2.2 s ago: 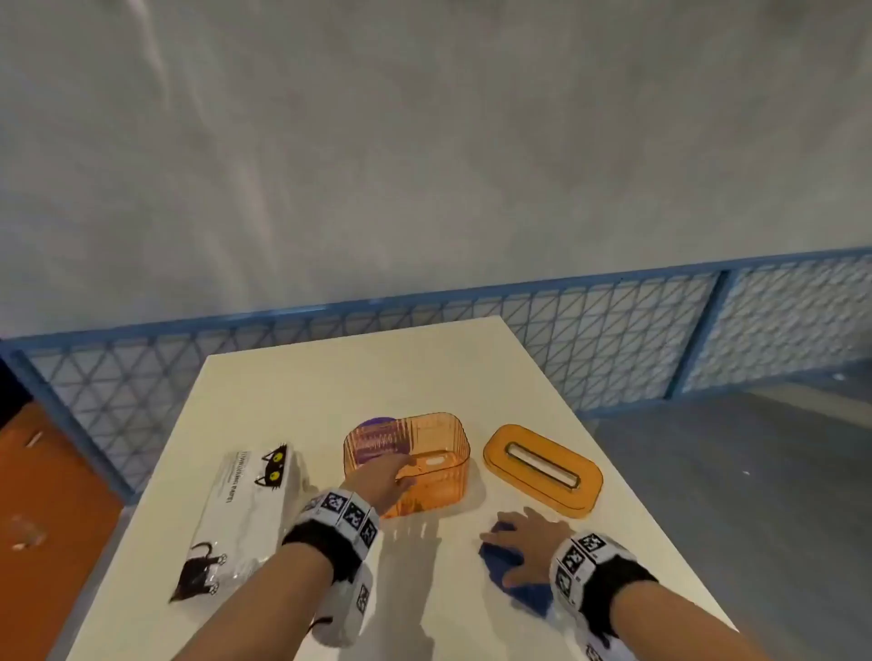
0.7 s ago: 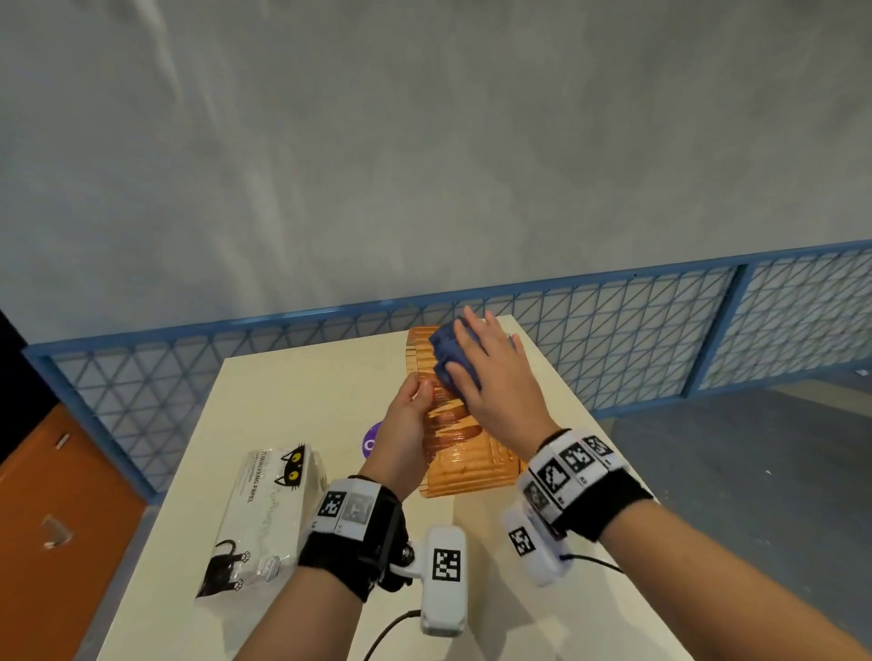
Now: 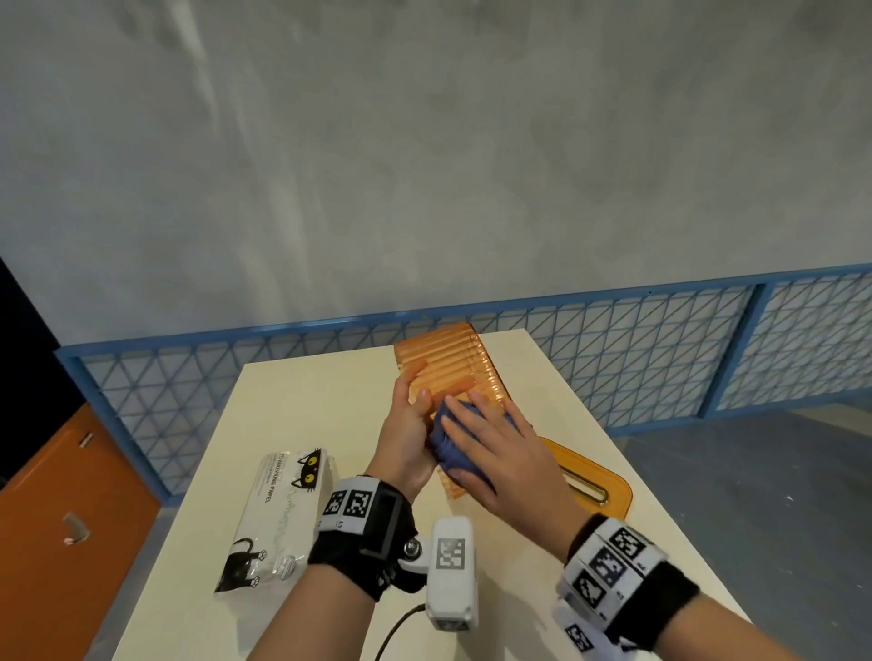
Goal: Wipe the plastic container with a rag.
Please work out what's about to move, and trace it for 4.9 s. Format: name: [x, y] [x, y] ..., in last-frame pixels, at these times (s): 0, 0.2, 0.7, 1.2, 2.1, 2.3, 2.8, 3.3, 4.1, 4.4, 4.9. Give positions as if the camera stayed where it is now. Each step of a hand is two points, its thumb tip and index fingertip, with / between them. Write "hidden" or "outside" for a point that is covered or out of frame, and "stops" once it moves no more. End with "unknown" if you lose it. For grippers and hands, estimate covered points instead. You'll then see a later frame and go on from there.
orange ribbed plastic container: [454, 388] [480, 441] [461, 431] [460, 472] [390, 413] [390, 423] [396, 420] [396, 447] [441, 476] [456, 495] [447, 468]
blue rag: [456, 433] [473, 378] [464, 362] [452, 401] [387, 366] [381, 367] [397, 381] [391, 387] [418, 446] [427, 424] [427, 364]
left hand: [425, 386]/[435, 364] [450, 401]/[455, 374] [448, 403]/[456, 372] [439, 435]/[458, 391] [345, 369]/[394, 355] [347, 366]/[394, 352] [352, 371]/[390, 364] [355, 390]/[390, 407] [366, 403]/[432, 409] [440, 438]/[468, 429] [448, 479]/[441, 417]
right hand: [449, 467]/[449, 432] [462, 368]/[460, 332] [459, 344]/[451, 314] [436, 385]/[424, 355] [377, 356]/[367, 328] [363, 402]/[360, 355] [387, 395]/[355, 364] [382, 385]/[346, 372] [404, 467]/[369, 435] [424, 431]/[385, 406] [427, 373]/[393, 352]

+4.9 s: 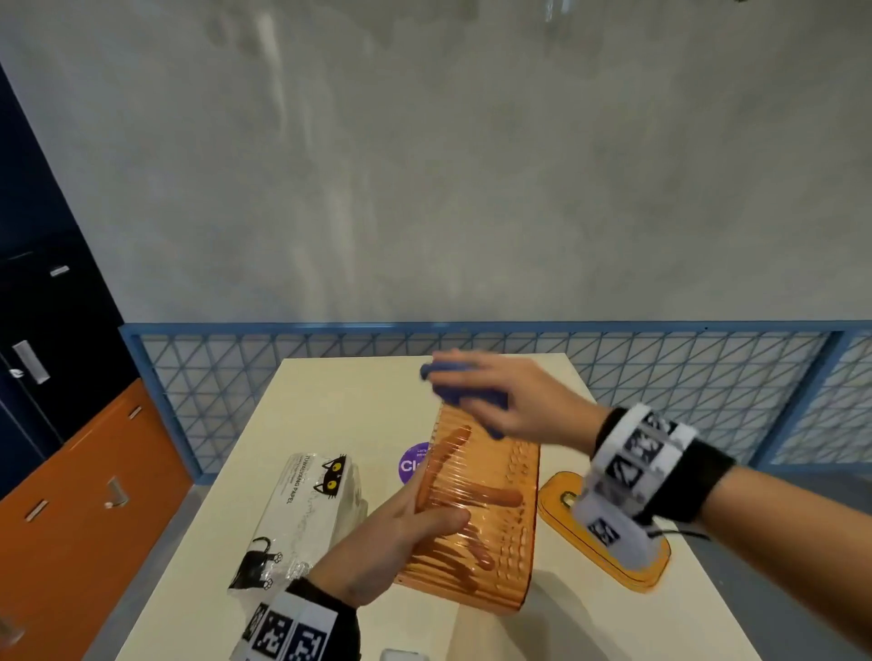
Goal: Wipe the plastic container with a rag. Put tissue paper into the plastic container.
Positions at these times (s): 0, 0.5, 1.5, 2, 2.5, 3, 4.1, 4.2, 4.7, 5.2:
orange ribbed plastic container: [474, 504] [486, 505] [477, 509] [452, 539] [448, 522] [434, 482] [456, 526] [453, 528] [465, 517] [465, 517]
blue rag: [463, 390] [493, 379] [514, 399] [476, 444] [485, 434] [584, 548] [544, 595] stops
cat-print plastic tissue pack: [300, 527] [300, 527] [300, 527] [300, 527] [300, 527] [300, 527] [300, 527] [300, 527] [290, 540] [268, 542]
left hand: [475, 519]/[473, 447] [485, 531]/[481, 448] [475, 540]/[483, 467] [449, 520]/[464, 498] [460, 533]/[486, 513] [487, 520]/[495, 525] [469, 518]/[470, 483] [403, 509]/[402, 474] [267, 590]/[267, 534] [194, 557]/[218, 552]
right hand: [463, 399]/[430, 373] [483, 381]/[458, 352] [506, 394]/[482, 366] [465, 441]/[434, 417] [464, 408]/[436, 401] [555, 517]/[564, 543] [527, 533]/[517, 500] [492, 503]/[480, 473] [365, 522]/[351, 508] [369, 509]/[364, 511]

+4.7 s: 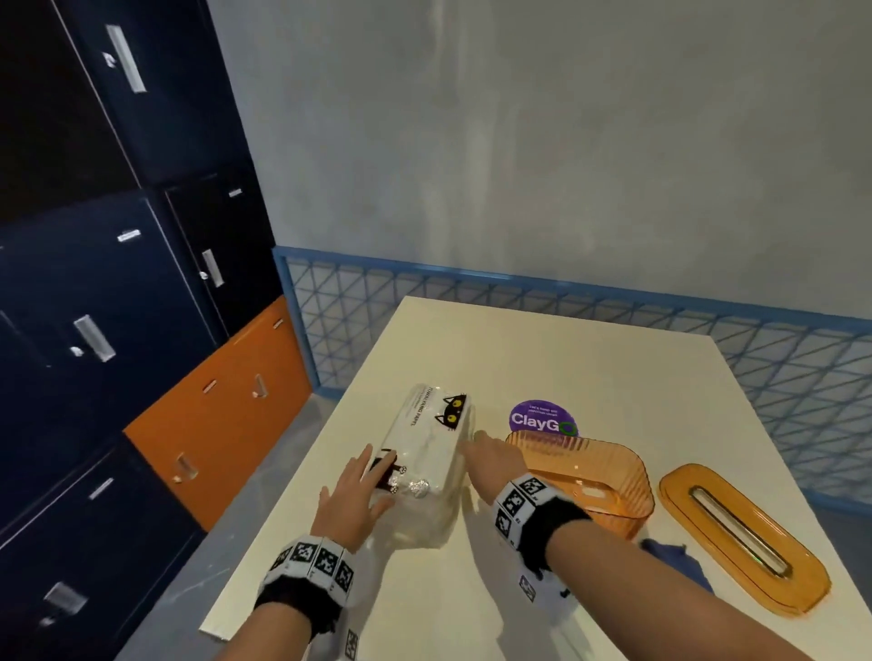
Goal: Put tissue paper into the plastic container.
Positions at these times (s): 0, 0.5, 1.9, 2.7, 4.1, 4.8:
orange ribbed plastic container: [583, 482] [583, 482] [563, 487] stops
cat-print plastic tissue pack: [424, 457] [401, 456] [400, 472] [387, 462] stops
left hand: [391, 494]/[393, 447] [335, 450]/[350, 451] [391, 449]/[388, 437] [428, 445]/[426, 435] [407, 431]/[402, 412] [391, 433]/[389, 412]
right hand: [482, 459]/[468, 444] [484, 448]/[477, 450] [602, 465]/[598, 431] [647, 505]/[649, 464] [468, 396]/[460, 384] [476, 435]/[472, 411]

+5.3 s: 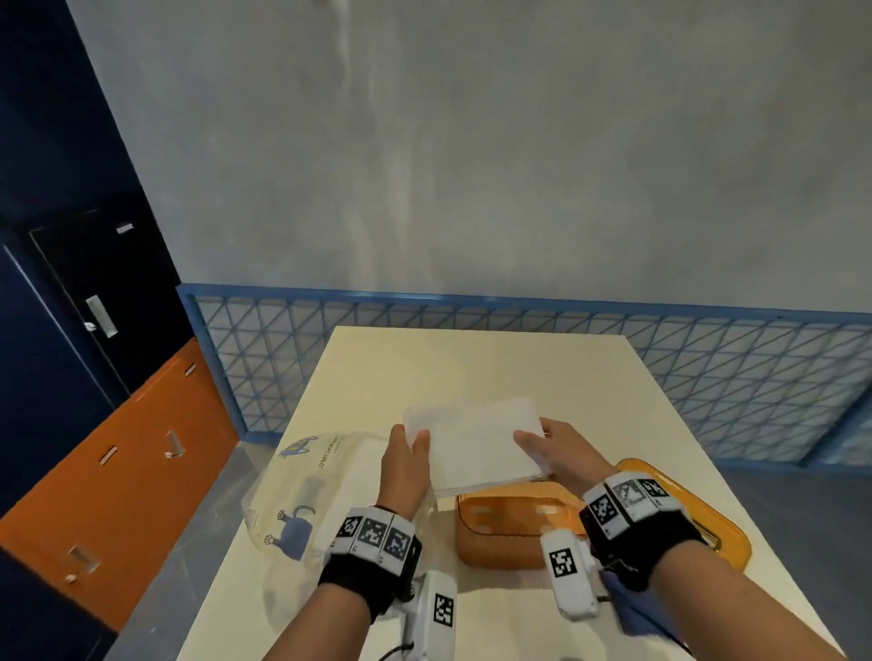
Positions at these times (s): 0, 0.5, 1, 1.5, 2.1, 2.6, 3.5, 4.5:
white tissue stack: [477, 444] [546, 486] [554, 498] [542, 503] [533, 526] stops
white tissue stack: hidden hidden hidden hidden hidden hidden [459, 423] [499, 468]
left hand: [420, 429]/[416, 433] [482, 475]/[475, 474] [485, 477]/[486, 466] [494, 505]/[487, 498] [416, 498]/[387, 482] [389, 502]/[390, 487] [415, 460]/[428, 441] [437, 458]/[437, 448]
right hand: [514, 431]/[510, 434] [572, 488]/[574, 490] [562, 481]/[556, 474] [555, 509]/[555, 506] [593, 488]/[579, 452] [595, 492]/[579, 452] [475, 378]/[453, 428] [547, 461]/[541, 449]

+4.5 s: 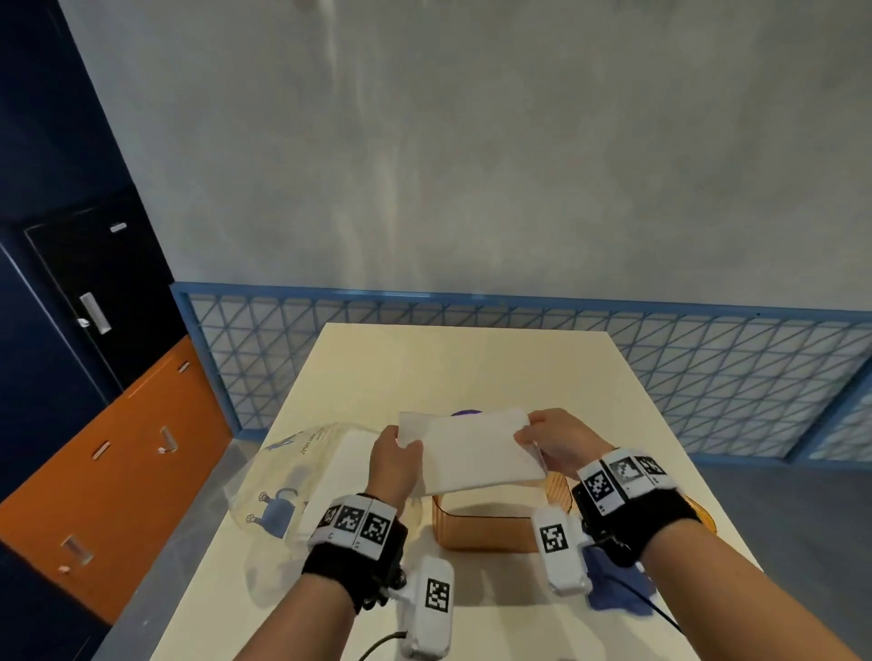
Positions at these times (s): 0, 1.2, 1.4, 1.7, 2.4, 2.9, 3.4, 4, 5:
white tissue stack: [470, 450] [499, 497] [501, 496] [487, 502] stops
white tissue stack: hidden hidden hidden hidden hidden [371, 419] [423, 427] [418, 422] [378, 456]
left hand: [413, 441]/[414, 433] [465, 493]/[462, 495] [474, 487]/[469, 481] [408, 436]/[399, 422] [370, 476]/[366, 469] [351, 438]/[354, 432] [435, 482]/[427, 428] [368, 430]/[378, 412] [325, 457]/[318, 444]
right hand: [517, 444]/[512, 432] [529, 504]/[527, 502] [528, 493]/[526, 490] [558, 455]/[551, 439] [569, 475]/[558, 459] [520, 422]/[525, 420] [449, 410]/[436, 403] [457, 411]/[460, 385] [423, 439]/[425, 435]

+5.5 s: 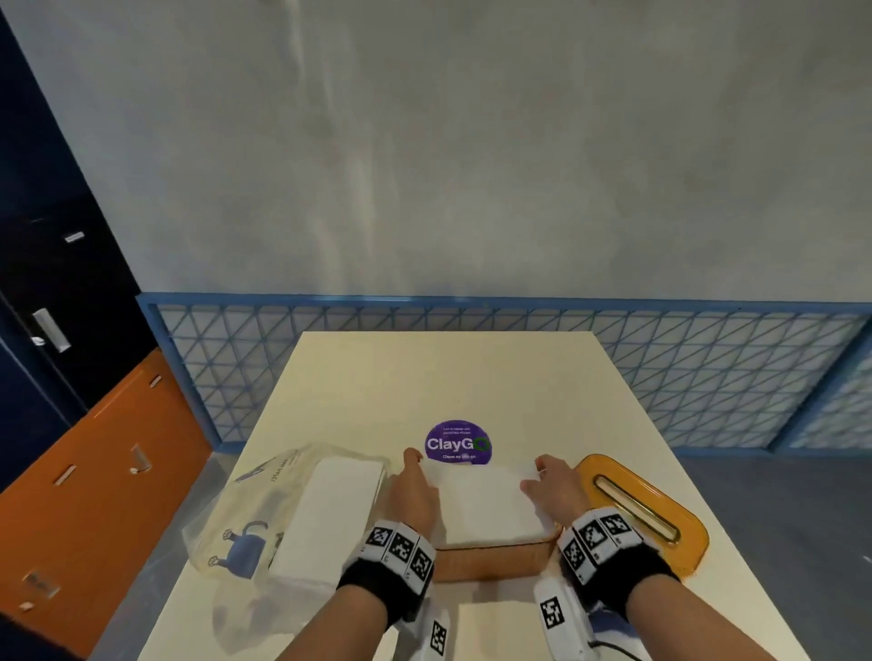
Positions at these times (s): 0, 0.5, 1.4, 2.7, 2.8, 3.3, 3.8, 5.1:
white tissue stack: [484, 504] [486, 520] [468, 522] [468, 522] [468, 522] [468, 522] [468, 522] hidden
white tissue stack: hidden hidden hidden hidden hidden [399, 450] [338, 472] [477, 499]
left hand: [423, 482]/[417, 454] [436, 502]/[448, 460] [410, 464]/[416, 450] [337, 520]/[340, 498] [335, 507]/[334, 487] [356, 500]/[373, 463] [290, 510]/[273, 475] [430, 484]/[415, 496]
right hand: [525, 479]/[529, 478] [527, 485]/[516, 466] [532, 472]/[518, 449] [548, 498]/[543, 463] [546, 501]/[544, 464] [402, 398]/[392, 444] [358, 448]/[350, 433] [514, 494]/[516, 495]

